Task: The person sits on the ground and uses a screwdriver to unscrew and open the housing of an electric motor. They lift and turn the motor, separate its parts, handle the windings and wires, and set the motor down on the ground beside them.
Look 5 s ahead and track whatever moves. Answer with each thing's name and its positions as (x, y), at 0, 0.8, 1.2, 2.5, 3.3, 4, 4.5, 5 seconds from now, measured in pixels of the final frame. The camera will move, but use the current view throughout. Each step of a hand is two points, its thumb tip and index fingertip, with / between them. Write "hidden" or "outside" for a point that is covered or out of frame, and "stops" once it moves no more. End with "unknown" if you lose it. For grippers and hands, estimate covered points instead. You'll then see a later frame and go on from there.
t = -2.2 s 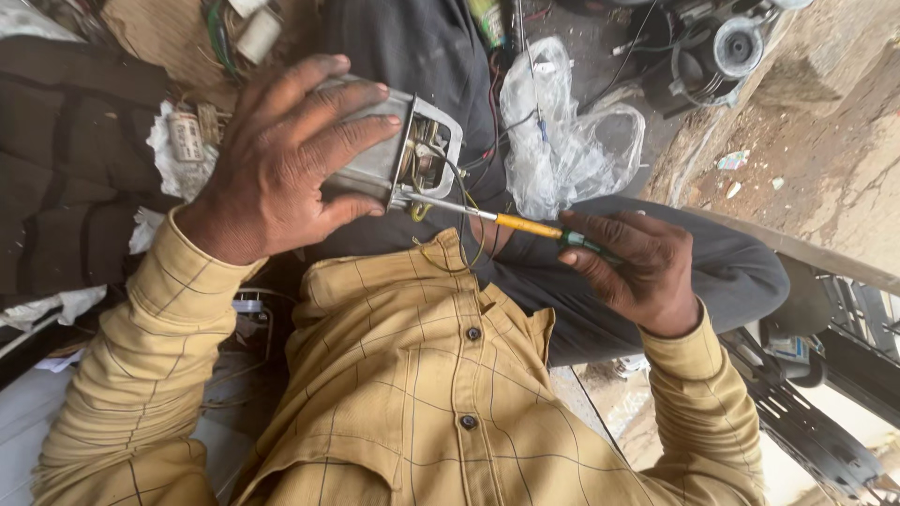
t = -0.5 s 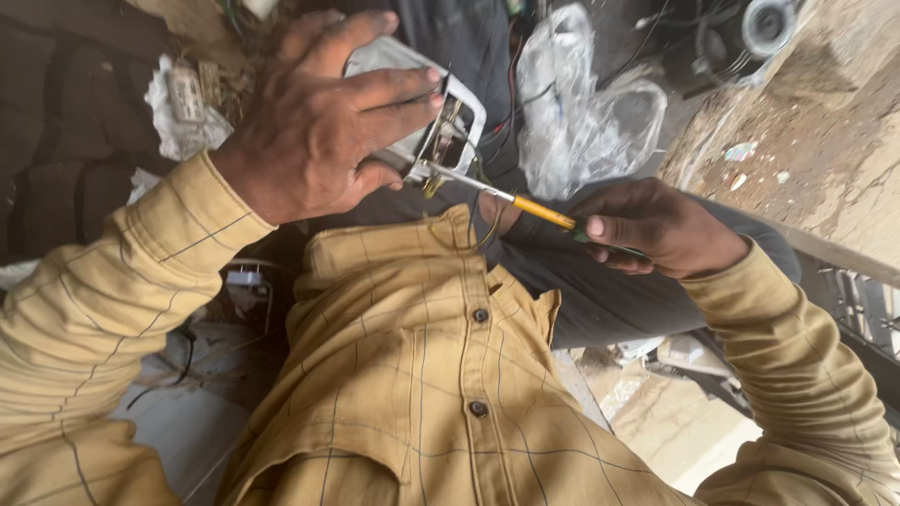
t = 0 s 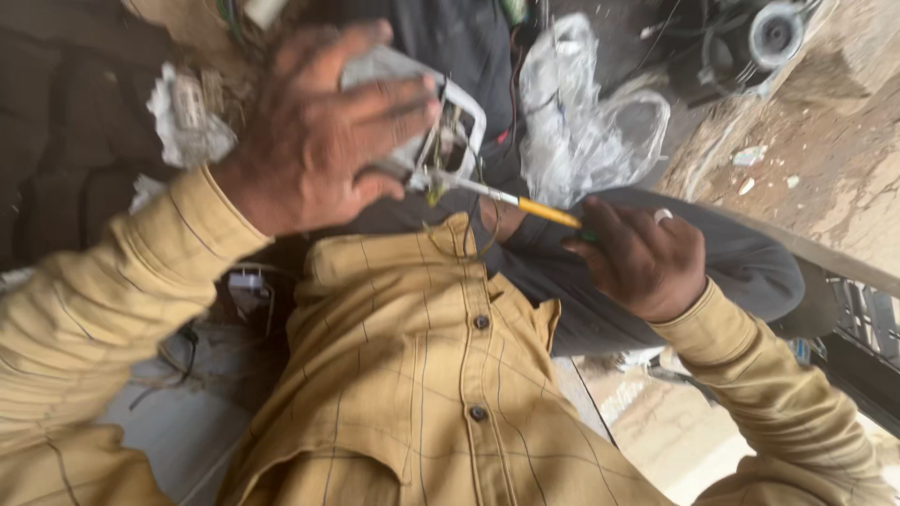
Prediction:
silver electric motor: (408, 118) (408, 131) (381, 130) (371, 108) (377, 120) (356, 113) (352, 114) (344, 106)
yellow and green screwdriver: (543, 211) (546, 225) (524, 227) (509, 222) (518, 225) (514, 215) (516, 208) (502, 212)
left hand: (403, 197)/(436, 117) (390, 208)/(432, 138) (374, 210)/(413, 133) (354, 192)/(391, 105) (359, 201)/(394, 122) (347, 195)/(379, 109) (331, 195)/(372, 100) (330, 185)/(365, 96)
right hand: (567, 240)/(590, 201) (581, 265)/(601, 232) (568, 272)/(576, 245) (562, 244)/(561, 242) (570, 255)/(567, 254) (561, 256)/(574, 221) (559, 254)/(586, 209) (546, 238)/(544, 251)

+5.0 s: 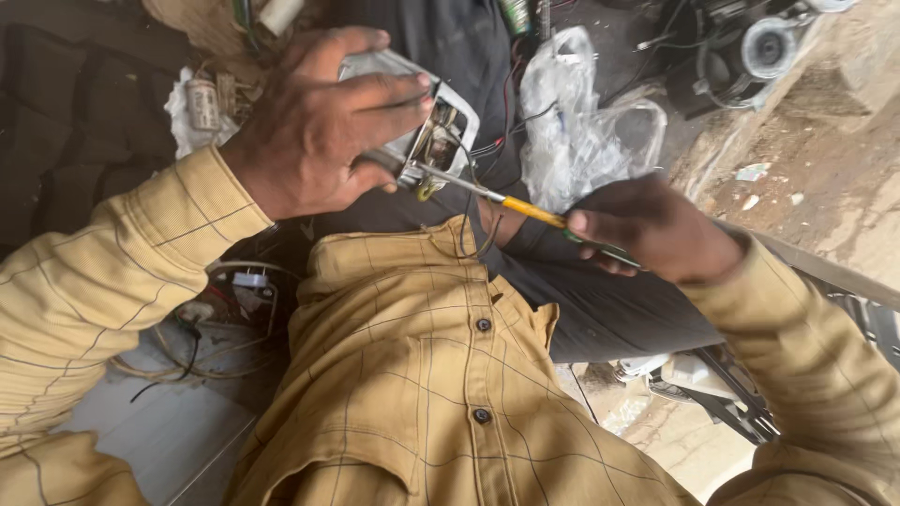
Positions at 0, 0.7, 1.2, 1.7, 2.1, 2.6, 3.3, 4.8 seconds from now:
right hand: (567, 231)/(565, 244) (574, 230)/(589, 202) (574, 242)/(596, 206) (564, 219)/(566, 252) (579, 243)/(605, 206) (583, 231)/(580, 247) (584, 229)/(586, 195) (571, 275)/(565, 243)

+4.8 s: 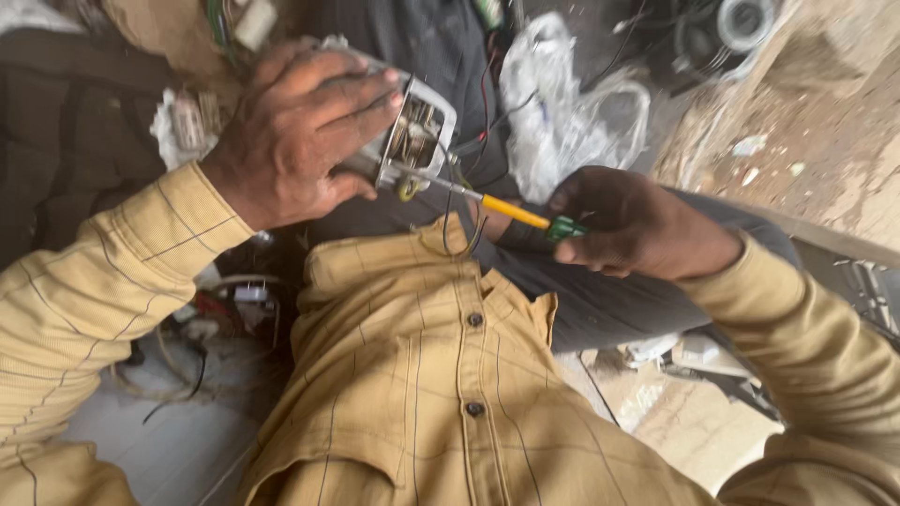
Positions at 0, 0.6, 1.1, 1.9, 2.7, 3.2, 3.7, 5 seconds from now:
yellow and green screwdriver: (513, 212) (513, 214) (533, 195) (533, 194) (526, 205) (537, 199) (514, 224) (540, 198)
left hand: (368, 194)/(394, 109) (376, 184)/(401, 105) (379, 191)/(405, 117) (381, 194)/(408, 109) (386, 195)/(416, 96) (384, 190)/(407, 103) (382, 179)/(400, 103) (390, 196)/(421, 113)
right hand: (559, 257)/(552, 226) (558, 225)/(561, 252) (569, 222)/(591, 181) (576, 222)/(600, 190) (560, 246)/(570, 217) (591, 242)/(600, 201) (569, 254)/(558, 237) (580, 226)/(602, 190)

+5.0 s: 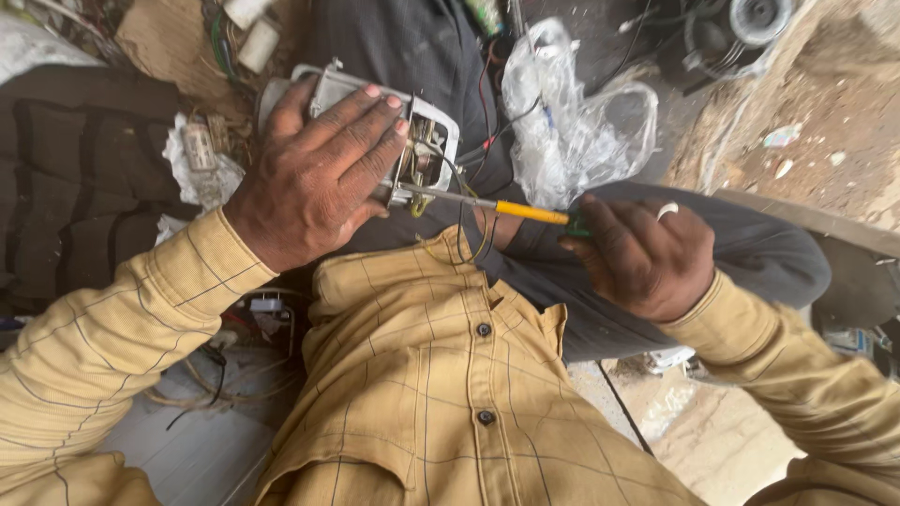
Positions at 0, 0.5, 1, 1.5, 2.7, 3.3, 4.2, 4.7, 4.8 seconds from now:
left hand: (379, 214)/(402, 134) (370, 214)/(382, 128) (369, 203)/(382, 120) (373, 216)/(394, 122) (371, 214)/(394, 132) (370, 215)/(399, 123) (377, 213)/(404, 123) (381, 216)/(403, 132) (376, 214)/(399, 130)
right hand: (567, 237)/(586, 203) (556, 246)/(572, 223) (550, 237)/(555, 203) (553, 247)/(566, 206) (548, 240)/(562, 200) (555, 257)/(564, 229) (548, 271)/(558, 245) (559, 246)/(574, 213) (558, 244)/(570, 219)

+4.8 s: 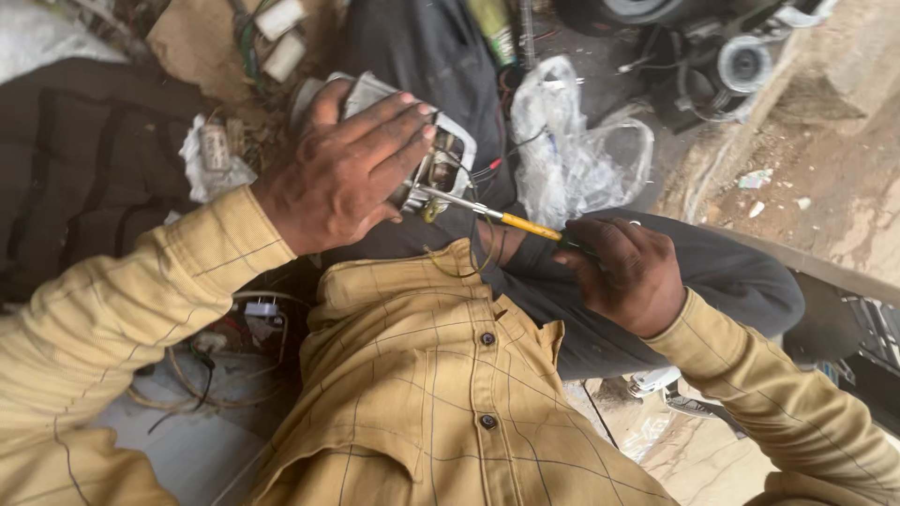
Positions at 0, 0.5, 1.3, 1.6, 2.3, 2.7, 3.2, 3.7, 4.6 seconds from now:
silver electric motor: (397, 146) (393, 142) (399, 145) (398, 153) (439, 129) (577, 132) (583, 106) (577, 110) (557, 118)
yellow and green screwdriver: (526, 225) (529, 213) (531, 235) (530, 221) (577, 145) (602, 159) stops
left hand: (393, 218)/(425, 140) (389, 214)/(417, 120) (393, 219)/(422, 133) (392, 228)/(421, 133) (432, 179)/(439, 61) (571, 132)/(599, 69) (582, 117)/(614, 43) (571, 134)/(613, 54) (545, 128)/(579, 61)
right hand: (563, 255)/(576, 232) (555, 255)/(573, 233) (568, 260)/(553, 284) (564, 265)/(580, 238) (558, 190)/(606, 141) (558, 191)/(608, 94) (559, 169)/(615, 74) (548, 174)/(559, 104) (541, 184)/(546, 126)

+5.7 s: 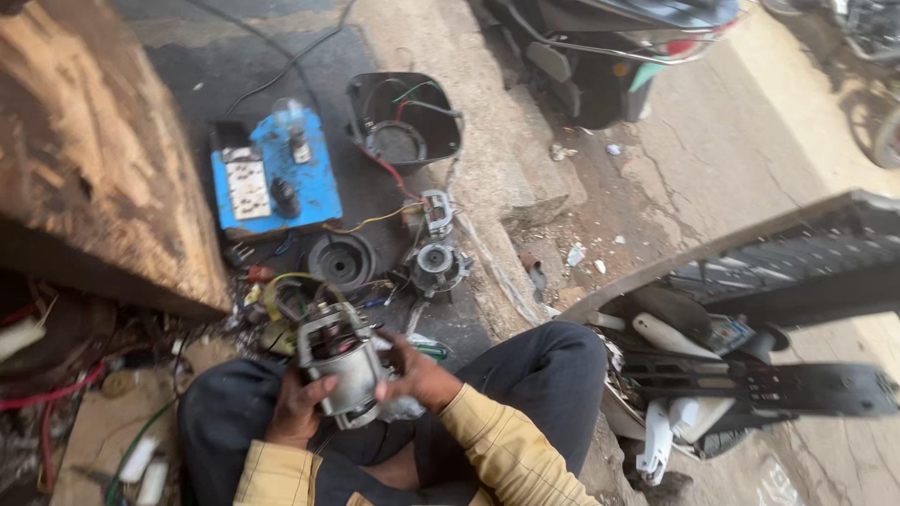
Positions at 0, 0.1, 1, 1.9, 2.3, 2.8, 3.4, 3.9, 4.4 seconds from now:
silver electric motor: (342, 365) (377, 368) (446, 307) (451, 319) (448, 328) (448, 329) (443, 328) (463, 320) (443, 345)
claw hammer with metal handle: (280, 318) (280, 318) (280, 318) (289, 326) (368, 418) (375, 383) (452, 479) (384, 449) (108, 502)
left hand: (337, 375)/(338, 324) (370, 369)/(362, 329) outside (296, 292)/(276, 289) (366, 404)/(344, 361) (391, 377)/(381, 336) (474, 478)/(510, 441) (426, 441)/(454, 407) (126, 502)/(102, 480)
right hand: (366, 393)/(369, 326) (379, 363)/(371, 327) (485, 282)/(417, 286) (497, 293)/(427, 289) (493, 299)/(422, 298) (489, 305)/(426, 304) (484, 303)/(428, 305) (500, 300)/(443, 298) (472, 366)/(436, 309)

